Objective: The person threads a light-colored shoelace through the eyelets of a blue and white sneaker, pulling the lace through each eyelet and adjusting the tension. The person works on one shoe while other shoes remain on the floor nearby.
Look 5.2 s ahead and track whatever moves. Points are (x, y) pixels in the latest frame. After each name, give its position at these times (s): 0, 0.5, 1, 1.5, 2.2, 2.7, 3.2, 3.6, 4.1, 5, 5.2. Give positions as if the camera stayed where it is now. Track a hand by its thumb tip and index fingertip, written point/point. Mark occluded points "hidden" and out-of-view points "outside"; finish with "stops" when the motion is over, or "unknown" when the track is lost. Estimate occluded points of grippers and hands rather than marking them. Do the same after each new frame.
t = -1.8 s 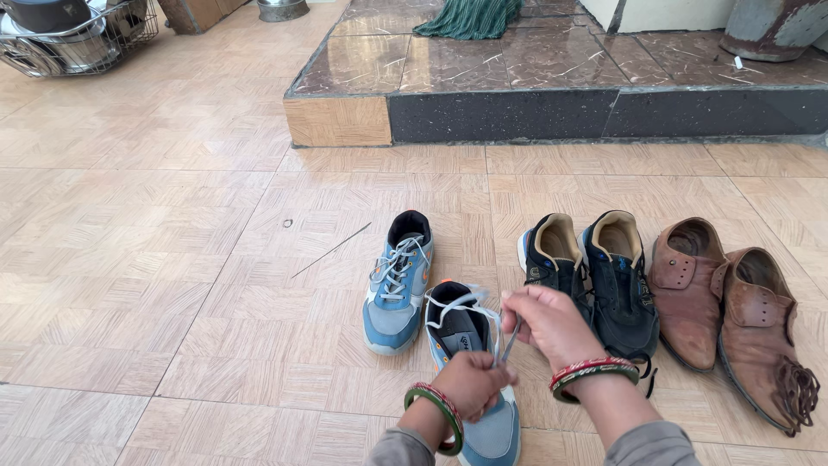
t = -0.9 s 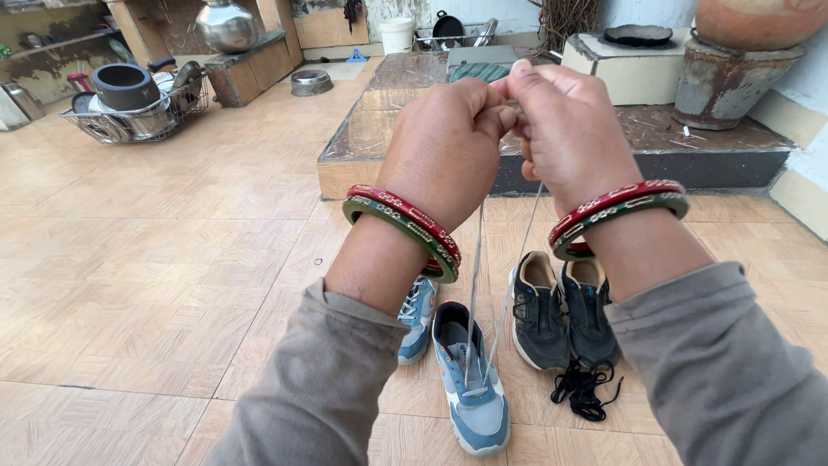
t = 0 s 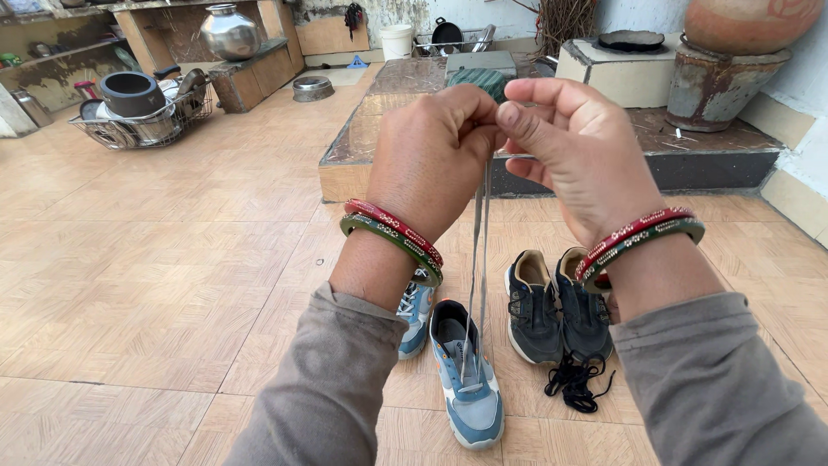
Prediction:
blue and white sneaker: (466, 375) (466, 375) (483, 345) (480, 348) (480, 348) (480, 348) (480, 348) (467, 342) stops
light gray shoelace: (481, 252) (504, 257) (534, 244) (534, 233) (505, 235) (457, 271) (484, 314) (476, 326) (406, 277) (474, 346) (475, 342)
left hand: (502, 123)/(498, 118) (452, 259)/(442, 263) (489, 432)/(474, 374) (505, 342)/(492, 320) (511, 259)/(502, 268) (420, 220)/(430, 221) (480, 330)/(475, 331) (450, 277)/(463, 304) (322, 221)/(341, 214) (472, 353)/(479, 355) (448, 356)/(453, 359)
right hand: (511, 111)/(510, 95) (519, 177)/(506, 206) (602, 103)/(571, 141) (606, 101)/(564, 135) (609, 179)/(588, 171) (486, 314)/(484, 317) (489, 288)/(488, 302) (493, 288)/(493, 298) (384, 328)/(382, 345) (483, 321)/(472, 336) (523, 304)/(512, 308)

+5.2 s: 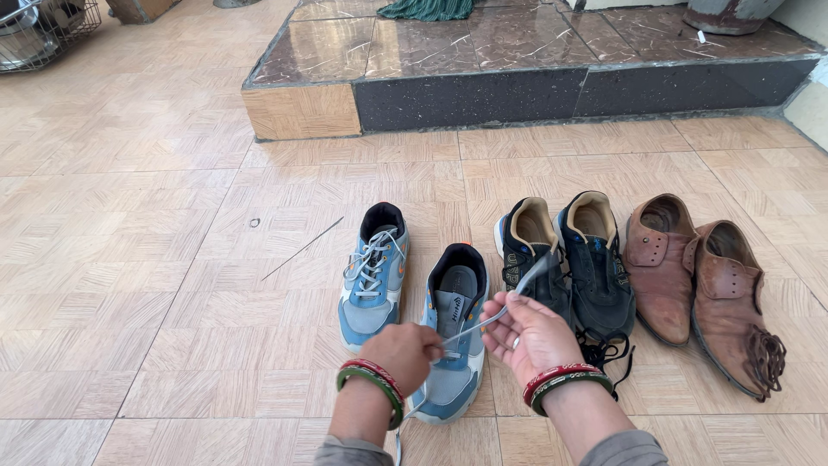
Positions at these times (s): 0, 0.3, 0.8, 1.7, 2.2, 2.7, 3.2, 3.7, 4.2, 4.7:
light gray shoelace: (463, 334) (460, 347) (435, 352) (448, 357) (442, 358) (445, 360) (442, 358) (443, 358) (453, 356) (469, 358)
left hand: (436, 349)/(441, 352) (418, 330)/(406, 294) (416, 287)/(423, 279) (443, 357)/(452, 348) (448, 353)/(442, 356) (447, 362)/(454, 357) (437, 361)/(438, 355) (440, 352)/(445, 351) (448, 351)/(456, 345) (451, 357)/(459, 353)
right hand: (511, 293)/(500, 297) (504, 300)/(492, 306) (450, 361)/(446, 352) (461, 442)/(452, 384) (460, 445)/(457, 395) (466, 441)/(463, 396) (465, 444)/(454, 399) (468, 378)/(474, 334) (478, 366)/(470, 335) (483, 365)/(471, 344)

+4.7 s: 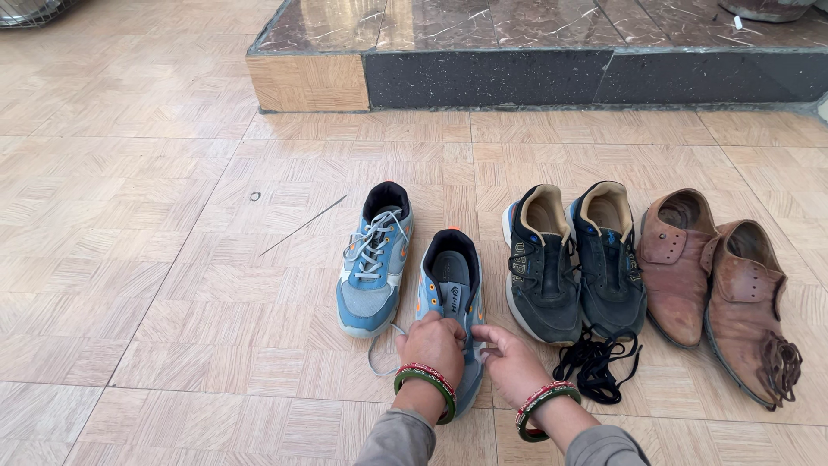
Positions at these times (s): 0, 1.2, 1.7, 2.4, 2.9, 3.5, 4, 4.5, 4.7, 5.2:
blue and white sneaker: (452, 322) (456, 334) stops
light gray shoelace: (471, 347) (477, 340) (467, 355) (483, 347) (467, 347) (493, 345) (474, 351) (476, 351) (476, 349) (480, 345)
left hand: (453, 345)/(461, 341) (442, 343)/(452, 326) (404, 331)/(409, 327) (441, 342)/(420, 328) (446, 344)/(426, 334) (444, 344)/(428, 335) (442, 341)/(450, 338) (460, 356)/(463, 353) stops
right hand: (485, 355)/(474, 332) (527, 317)/(524, 319) (545, 318)/(563, 299) (544, 347)/(553, 359) (482, 345)/(488, 331) (552, 352)/(552, 347) (485, 347)/(495, 321) (479, 343)/(493, 328) (480, 336)/(489, 350) (485, 345)/(485, 353)

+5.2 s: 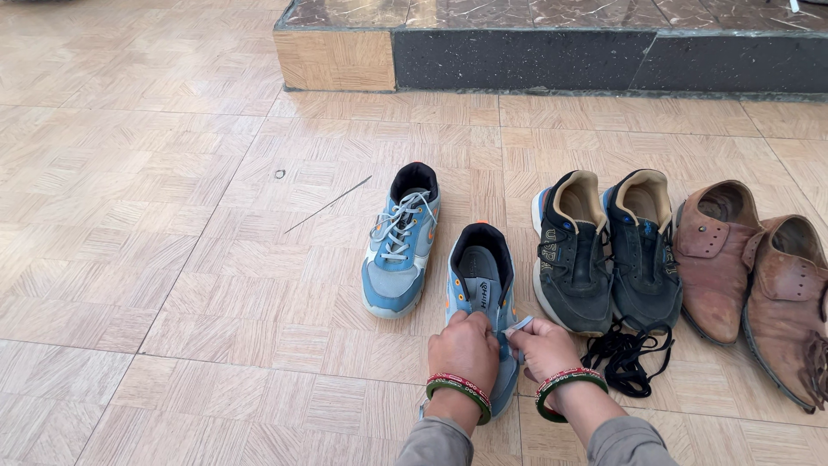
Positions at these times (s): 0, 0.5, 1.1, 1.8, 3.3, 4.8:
light gray shoelace: (505, 331) (509, 331) (505, 333) (503, 336) (507, 339) (526, 327)
left hand: (488, 336)/(485, 335) (490, 334)/(494, 330) (475, 325)/(489, 321) (490, 334)/(489, 332) (486, 327)/(483, 326) (489, 343)/(480, 338)
right hand: (509, 332)/(509, 339) (514, 334)/(514, 337) (524, 330)/(521, 333) (515, 338)/(515, 333) (512, 341)/(518, 338) (540, 306)/(547, 307)

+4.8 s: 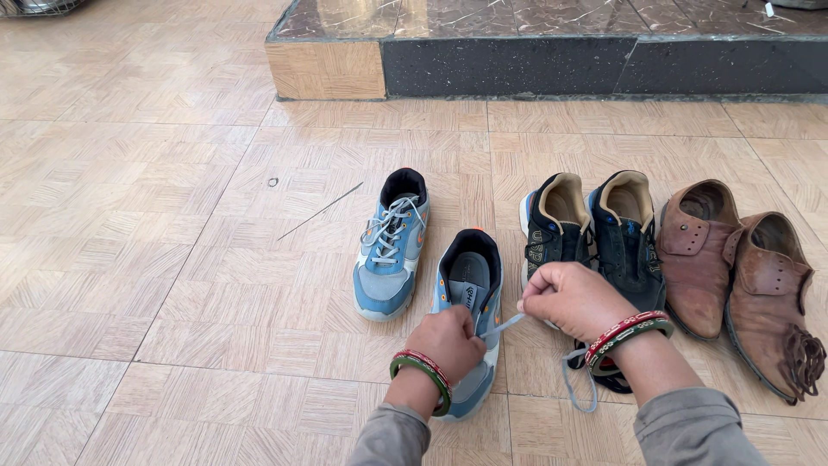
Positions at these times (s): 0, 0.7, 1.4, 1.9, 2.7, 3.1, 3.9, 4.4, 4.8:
blue and white sneaker: (466, 325) (454, 322) (470, 349) stops
light gray shoelace: (510, 326) (450, 331) (465, 338) (471, 314) (490, 322) (479, 318) (474, 349) stops
left hand: (475, 343)/(467, 338) (448, 299)/(441, 300) (441, 297)/(426, 295) (387, 268)/(388, 274) (408, 274)/(403, 280) (449, 290)/(435, 298) (465, 340)/(455, 340) (471, 359)/(444, 353) (465, 364)/(447, 361)
right hand: (523, 305)/(529, 306) (474, 339)/(452, 302) (484, 346)/(475, 341) (487, 313)/(482, 331) (533, 330)/(537, 339) (482, 304)/(473, 309) (476, 345)/(476, 348) (477, 351)/(476, 350) (472, 351)/(471, 352)

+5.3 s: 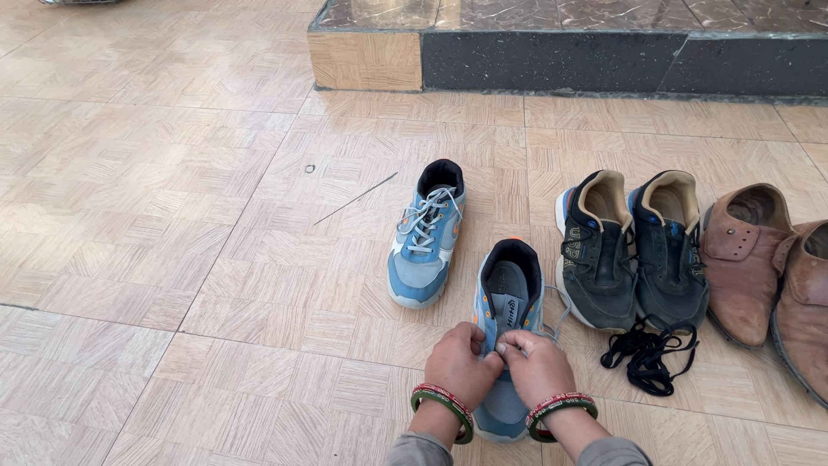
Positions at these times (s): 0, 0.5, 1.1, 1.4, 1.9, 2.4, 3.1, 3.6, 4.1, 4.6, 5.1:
blue and white sneaker: (506, 340) (505, 340) (514, 337) (515, 336) (510, 337) (511, 336) (519, 346) (519, 348) (521, 349) (526, 350) (515, 348)
light gray shoelace: (502, 351) (497, 353) (482, 343) (501, 351) (473, 338) (472, 339) (493, 359) (502, 361) (506, 365) (516, 369) (503, 362)
left hand: (498, 357)/(480, 342) (473, 347)/(476, 350) (336, 310)/(321, 302) (492, 338)/(478, 342) (365, 298)/(357, 303) (453, 334)/(451, 339) (501, 374)/(495, 360) (505, 369)/(500, 367) (496, 361)/(493, 366) (503, 369)/(504, 374) (478, 338)/(476, 355)
right hand: (504, 348)/(501, 347) (499, 350)/(499, 349) (534, 342)/(516, 340) (533, 330)/(530, 304) (537, 332)/(538, 324) (541, 333)/(539, 318) (532, 352)/(519, 335) (524, 361)/(516, 355) (523, 359)/(522, 361) (542, 334)/(539, 288) (543, 365)/(546, 321)

